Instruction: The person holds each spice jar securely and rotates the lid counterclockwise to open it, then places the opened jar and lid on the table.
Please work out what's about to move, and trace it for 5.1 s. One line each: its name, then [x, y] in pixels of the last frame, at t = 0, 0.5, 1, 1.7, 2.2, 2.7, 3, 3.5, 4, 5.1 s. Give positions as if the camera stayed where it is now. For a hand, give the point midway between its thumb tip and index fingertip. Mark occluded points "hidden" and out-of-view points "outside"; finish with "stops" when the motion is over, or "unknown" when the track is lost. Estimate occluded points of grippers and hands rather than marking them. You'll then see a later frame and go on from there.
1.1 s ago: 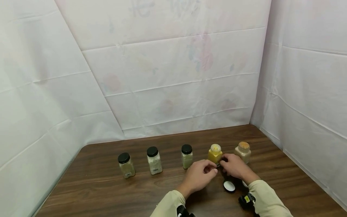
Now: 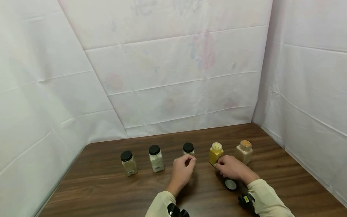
left hand: [191, 160] [179, 155] [175, 153] [176, 151] [179, 146] [181, 146] [183, 146] [185, 147] stops
right hand: [213, 170] [205, 172] [196, 166] [189, 159] [187, 157] [187, 157] [189, 157] [189, 157] [189, 158] [188, 162]

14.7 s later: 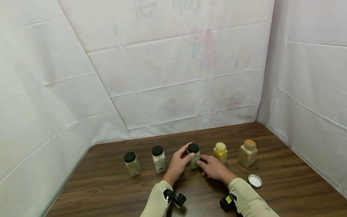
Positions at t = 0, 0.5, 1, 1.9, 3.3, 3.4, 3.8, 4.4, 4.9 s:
small black screw lid: [193, 148] [193, 148] [189, 146] [181, 149] [190, 165] [191, 166] [195, 170] [198, 173] [199, 174]
left hand: [189, 148] [188, 148] [185, 147] [178, 149] [187, 166] [187, 167] [192, 170] [196, 172] [197, 175]

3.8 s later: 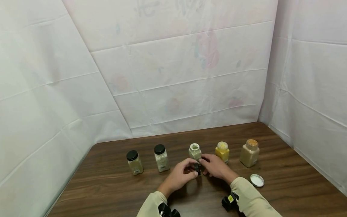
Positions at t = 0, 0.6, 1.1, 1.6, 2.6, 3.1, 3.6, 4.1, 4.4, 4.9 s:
small black screw lid: [197, 169] [200, 172] [200, 173] [203, 174] [203, 178] stops
left hand: [194, 169] [197, 171] [199, 174] [199, 175] [199, 178] [200, 179] [187, 168] [171, 162] [162, 158] [150, 155]
right hand: [195, 158] [195, 158] [195, 158] [195, 159] [196, 159] [198, 160] [194, 163] [183, 168] [176, 168] [169, 166]

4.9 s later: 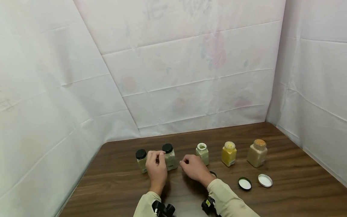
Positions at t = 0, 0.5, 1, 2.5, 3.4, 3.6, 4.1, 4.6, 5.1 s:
left hand: [158, 153] [155, 150] [159, 149] [165, 146] stops
right hand: [176, 164] [174, 163] [172, 160] stops

